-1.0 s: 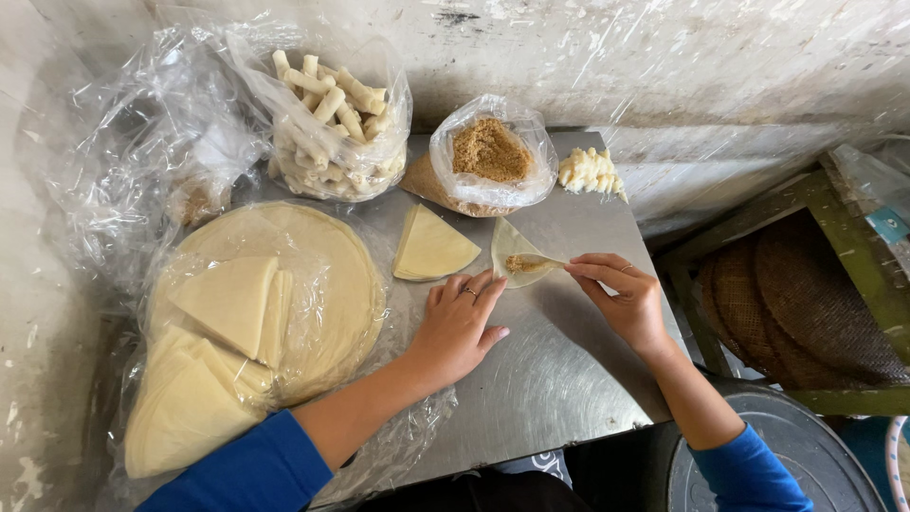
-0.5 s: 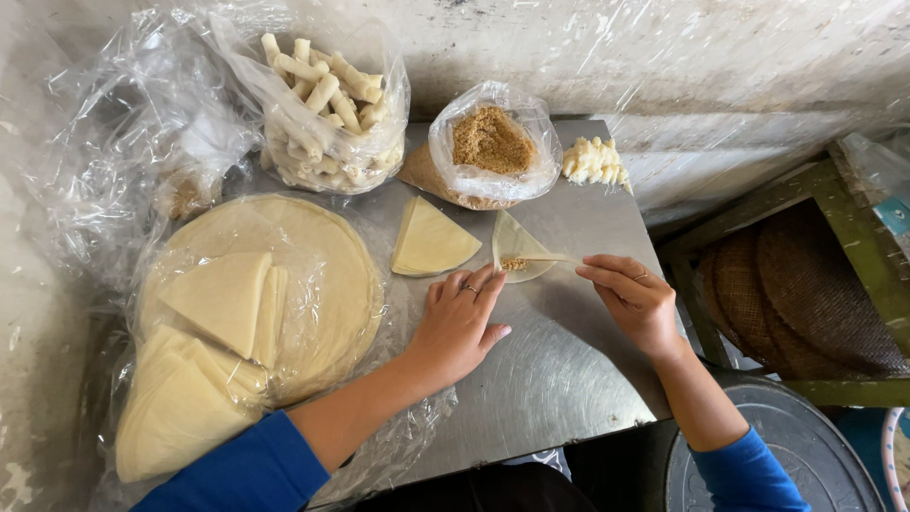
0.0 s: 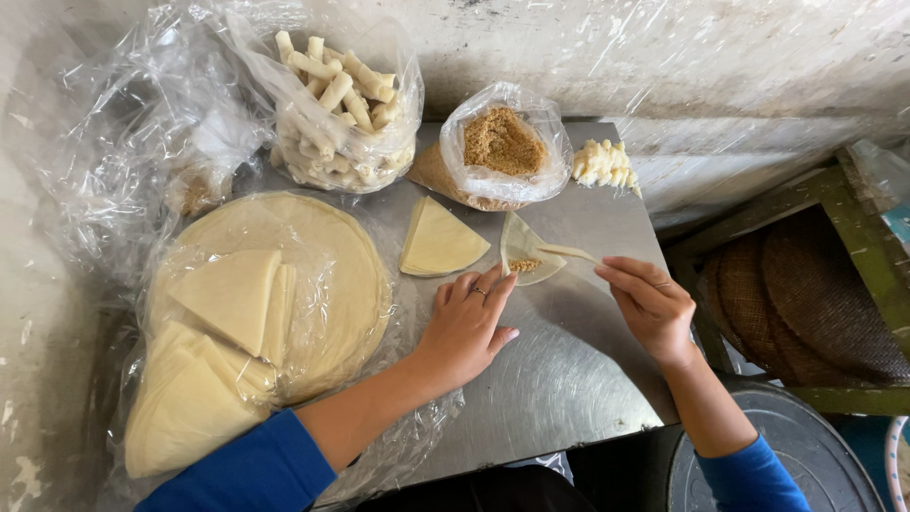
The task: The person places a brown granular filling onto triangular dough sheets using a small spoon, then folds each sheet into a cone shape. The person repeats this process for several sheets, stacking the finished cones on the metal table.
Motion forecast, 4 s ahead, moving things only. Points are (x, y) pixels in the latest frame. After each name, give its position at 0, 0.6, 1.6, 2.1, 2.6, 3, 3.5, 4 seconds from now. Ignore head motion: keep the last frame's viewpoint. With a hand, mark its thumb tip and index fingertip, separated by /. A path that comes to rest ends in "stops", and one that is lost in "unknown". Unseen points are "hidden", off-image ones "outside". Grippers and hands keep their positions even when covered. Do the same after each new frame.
small plastic spoon: (572, 253) (580, 217) (530, 164) stops
left hand: (513, 335)/(509, 275) (512, 336)/(512, 272) (515, 335)/(516, 276) (508, 323)/(512, 284) (512, 273)/(512, 266) (506, 274)/(509, 259) (504, 285)/(505, 279) (517, 271)/(503, 268)
right hand: (610, 274)/(601, 267) (614, 243)/(612, 237) (552, 258)/(562, 246) (538, 267)/(535, 245) (537, 284)/(529, 248) (537, 279)/(524, 249) (535, 290)/(527, 245) (522, 267)/(526, 244)

